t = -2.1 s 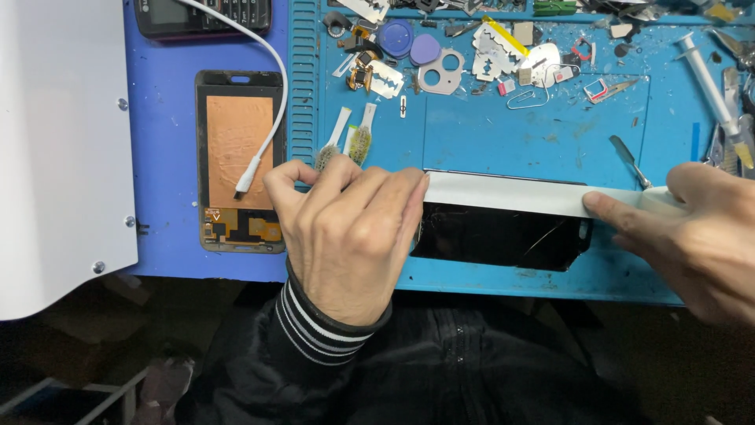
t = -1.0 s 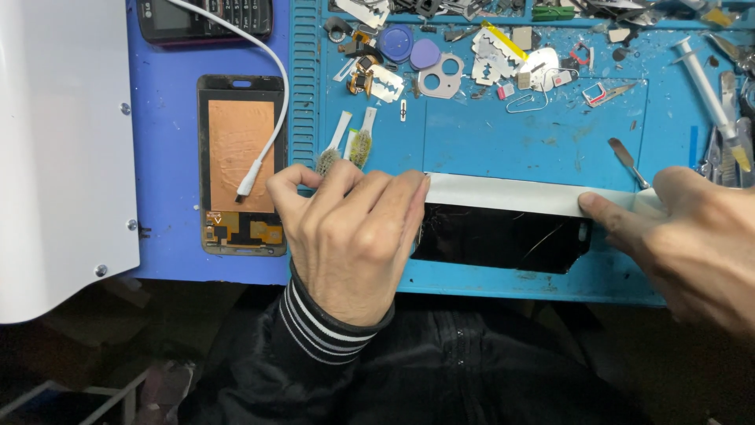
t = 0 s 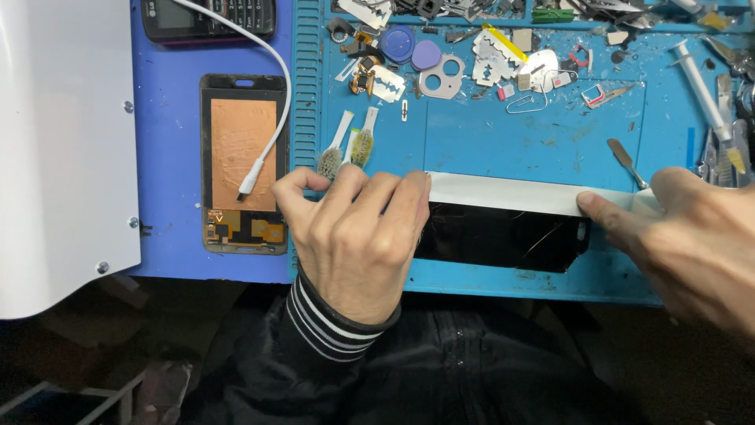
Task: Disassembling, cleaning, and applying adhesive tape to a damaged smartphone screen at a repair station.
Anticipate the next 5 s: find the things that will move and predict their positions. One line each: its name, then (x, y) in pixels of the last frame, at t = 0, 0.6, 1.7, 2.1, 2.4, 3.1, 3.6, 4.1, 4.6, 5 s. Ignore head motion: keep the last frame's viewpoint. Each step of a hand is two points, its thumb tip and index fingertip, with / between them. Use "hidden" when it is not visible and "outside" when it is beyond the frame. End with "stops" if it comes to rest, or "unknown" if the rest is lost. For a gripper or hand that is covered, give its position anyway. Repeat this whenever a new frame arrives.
roll of masking tape: (656, 203) (656, 203) outside outside outside outside outside outside outside outside
strip of masking tape: (507, 194) (514, 192) (520, 178) (523, 185) (522, 186) (525, 188) (534, 187) (526, 180) (525, 178) (516, 190)
left hand: (407, 181)/(414, 179) (424, 178)/(419, 181) (588, 345)/(543, 191) (661, 361)/(635, 207) (671, 348)/(633, 205) (679, 349)/(623, 213) (714, 395)/(649, 214) (632, 194)/(633, 182) (621, 182)/(627, 194) (628, 182)/(633, 191)
right hand: (624, 226)/(580, 191) (644, 229)/(591, 185) (614, 213)/(610, 174) (636, 221)/(660, 196) (640, 197)/(690, 215) (664, 192)/(676, 174) (675, 198)/(679, 179) (673, 194)/(681, 194) (652, 201)/(661, 203) (642, 254)/(655, 250)

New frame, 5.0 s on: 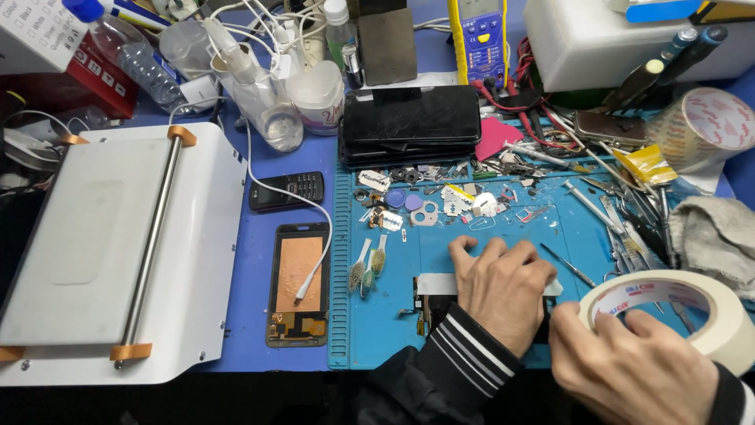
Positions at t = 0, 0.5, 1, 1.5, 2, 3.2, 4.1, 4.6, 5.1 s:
roll of masking tape: (664, 321) (678, 312) (574, 308) (583, 355) (551, 336) (703, 354) (645, 330) (636, 329) (673, 338)
left hand: (540, 274)/(546, 279) (543, 294)/(540, 282) (478, 292)/(501, 298) (486, 371)/(480, 370) (480, 350)/(484, 326) (410, 324)/(404, 327) stops
right hand: (577, 325)/(588, 323) (617, 307)/(590, 267) (603, 279)/(586, 257) (571, 420)/(538, 363) (581, 328)/(569, 307) (657, 333)/(668, 380) (635, 360)/(603, 342) (625, 355)/(562, 326) (655, 349)/(610, 360)

